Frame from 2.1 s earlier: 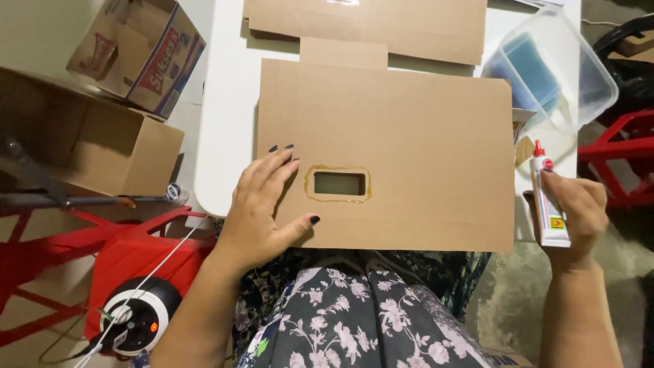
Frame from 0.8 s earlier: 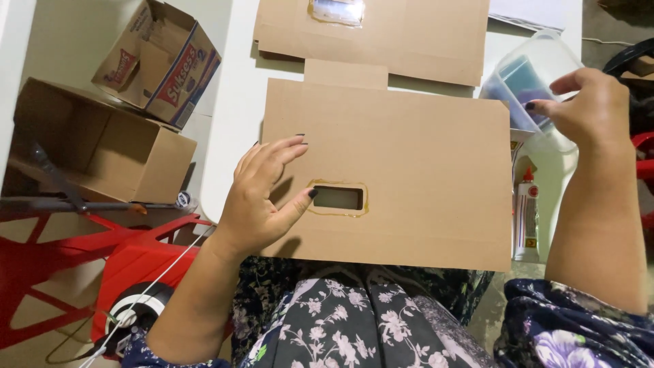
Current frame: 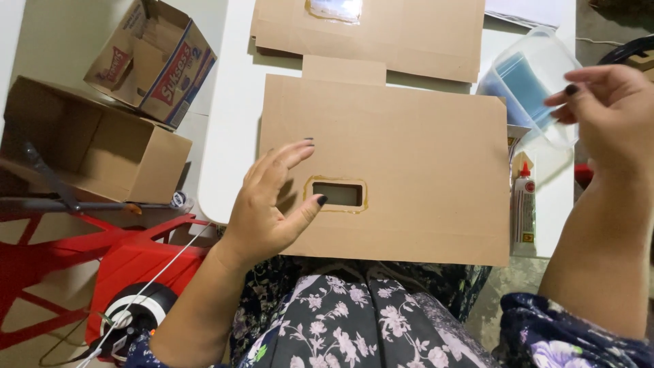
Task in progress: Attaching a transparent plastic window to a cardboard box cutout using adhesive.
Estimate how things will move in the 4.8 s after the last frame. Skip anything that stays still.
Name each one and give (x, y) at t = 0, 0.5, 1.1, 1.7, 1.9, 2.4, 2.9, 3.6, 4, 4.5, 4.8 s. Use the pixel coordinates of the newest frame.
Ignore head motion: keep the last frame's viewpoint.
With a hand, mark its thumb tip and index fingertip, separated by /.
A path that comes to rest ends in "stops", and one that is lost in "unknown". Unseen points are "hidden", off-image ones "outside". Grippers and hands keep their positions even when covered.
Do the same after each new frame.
small transparent plastic window sheet: (547, 92) (363, 198) (337, 195) stops
left hand: (319, 196)/(310, 151) (356, 195)/(359, 171) (309, 191)/(314, 174) (306, 192)/(308, 178) (296, 184)/(297, 167) (304, 194)/(302, 166) (306, 198)/(310, 176) (306, 196)/(312, 183) stops
right hand: (573, 87)/(566, 79) (385, 212)/(377, 202) (371, 193)/(363, 184) (365, 197)/(357, 190) (366, 194)/(359, 186) (365, 190)/(358, 182) (360, 185)/(355, 177) (377, 200)/(368, 187) (354, 246)/(358, 215) (354, 246)/(359, 214) (353, 248)/(360, 210)

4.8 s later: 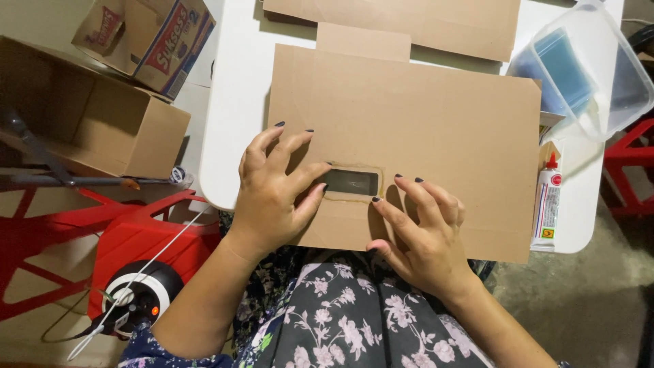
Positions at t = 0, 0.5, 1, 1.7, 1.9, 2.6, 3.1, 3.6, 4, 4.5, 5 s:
left hand: (321, 183)/(327, 167) (305, 188)/(308, 171) (267, 183)/(226, 160) (361, 253)/(361, 227) (367, 255)/(365, 216) (366, 253)/(369, 213) (366, 256)/(370, 214) (306, 196)/(274, 143) (319, 199)/(304, 145) (320, 197)/(302, 142) (331, 210)/(315, 156)
right hand: (368, 242)/(376, 202) (404, 216)/(410, 186) (411, 213)/(421, 210) (404, 217)/(401, 215) (392, 222)/(388, 219) (392, 207)/(390, 189) (406, 252)/(402, 226) (523, 246)/(516, 242) (517, 239)/(519, 228) (526, 236)/(526, 228) (538, 249)/(536, 243)

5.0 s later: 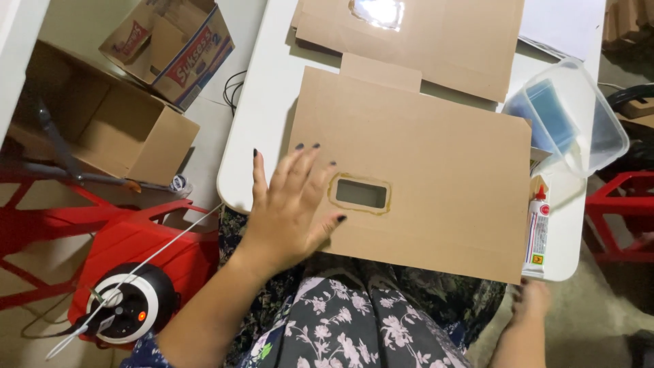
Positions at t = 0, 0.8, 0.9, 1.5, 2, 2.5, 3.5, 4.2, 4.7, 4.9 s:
left hand: (343, 216)/(333, 166) (355, 271)/(354, 198) (360, 267)/(357, 201) (332, 190)/(335, 156) (337, 185)/(344, 154) (383, 248)/(381, 214) (389, 254)/(382, 213) (382, 234)/(388, 191) (383, 228)/(387, 199) (382, 233)/(390, 191)
right hand: (526, 283)/(524, 278) (382, 263)/(392, 224) (376, 268)/(385, 220) (369, 280)/(389, 216) (371, 281)/(395, 206) (377, 259)/(404, 183) (388, 285)/(410, 205) (388, 284)/(413, 220) (389, 280)/(414, 213) (391, 279)/(413, 213)

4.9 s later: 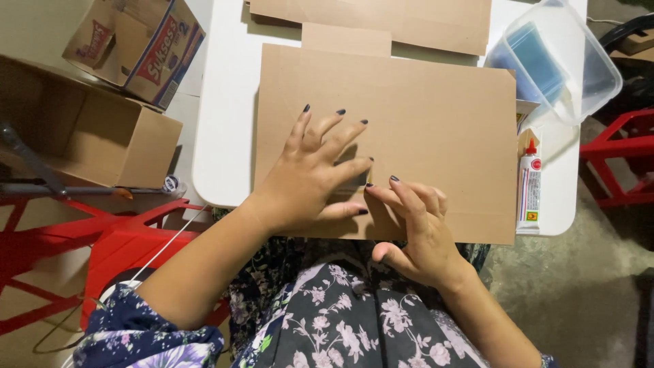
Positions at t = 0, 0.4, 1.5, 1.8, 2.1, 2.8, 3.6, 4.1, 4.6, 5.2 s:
left hand: (362, 210)/(366, 165) (372, 248)/(360, 193) (376, 240)/(357, 195) (378, 248)/(366, 189) (372, 242)/(359, 192) (305, 168)/(295, 130) (313, 223)/(321, 198) (328, 241)/(327, 205) (323, 239)/(328, 205) (327, 241)/(323, 207)
right hand: (374, 256)/(391, 185) (386, 247)/(395, 174) (388, 214)/(399, 147) (407, 220)/(406, 150) (389, 210)/(400, 143) (351, 247)/(354, 186) (374, 189)/(363, 183) (325, 192)/(320, 162) (321, 199)/(321, 160) (321, 207)/(320, 164)

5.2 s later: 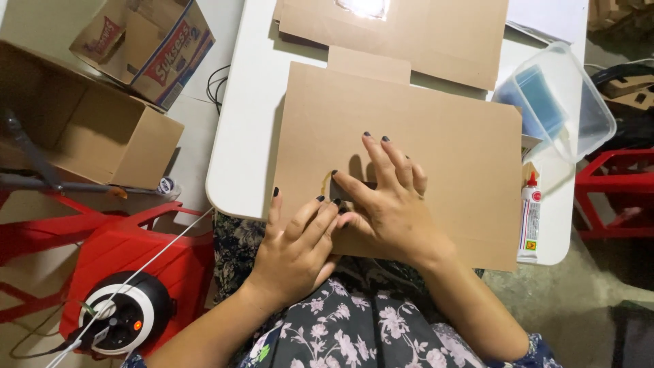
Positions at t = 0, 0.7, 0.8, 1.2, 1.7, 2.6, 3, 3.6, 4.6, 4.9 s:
left hand: (337, 256)/(338, 223) (325, 201)/(317, 199) (308, 184)/(322, 171) (337, 181)/(329, 135) (330, 179)/(320, 131) (322, 172)/(319, 128) (324, 176)/(320, 127) (332, 179)/(323, 130) (325, 171)/(323, 127) (336, 175)/(324, 129)
right hand: (338, 223)/(338, 180) (390, 204)/(397, 204) (393, 209)/(385, 204) (345, 251)/(348, 213) (359, 252)/(359, 216) (376, 222)/(384, 183) (378, 226)/(383, 191) (352, 251)/(355, 215) (382, 230)/(385, 194) (381, 239)/(383, 205)

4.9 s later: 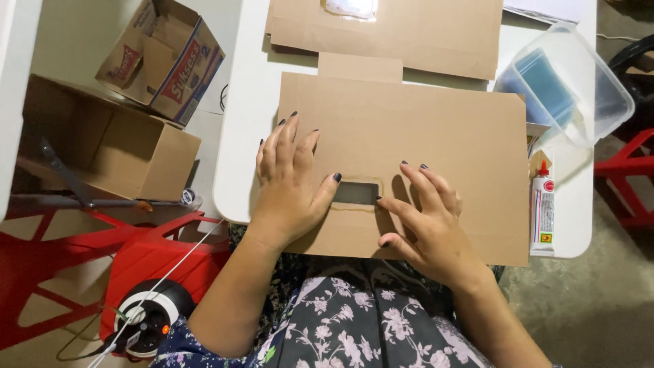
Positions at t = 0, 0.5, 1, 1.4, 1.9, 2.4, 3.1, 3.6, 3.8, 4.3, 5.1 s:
left hand: (332, 179)/(317, 135) (318, 175)/(315, 133) (311, 173)/(314, 141) (345, 212)/(352, 181) (378, 242)/(374, 220) (324, 233)/(342, 226) (356, 266)/(353, 228) (341, 252)/(327, 209) (351, 258)/(341, 220) (372, 278)/(377, 281) (375, 243)/(370, 208)
right hand: (380, 240)/(382, 205) (358, 224)/(364, 182) (364, 225)/(366, 187) (382, 230)/(383, 202) (384, 234)/(382, 203) (418, 220)/(411, 221) (390, 237)/(386, 230) (380, 241)/(383, 230) (381, 242)/(381, 232) (406, 224)/(405, 220) (384, 222)/(384, 184)

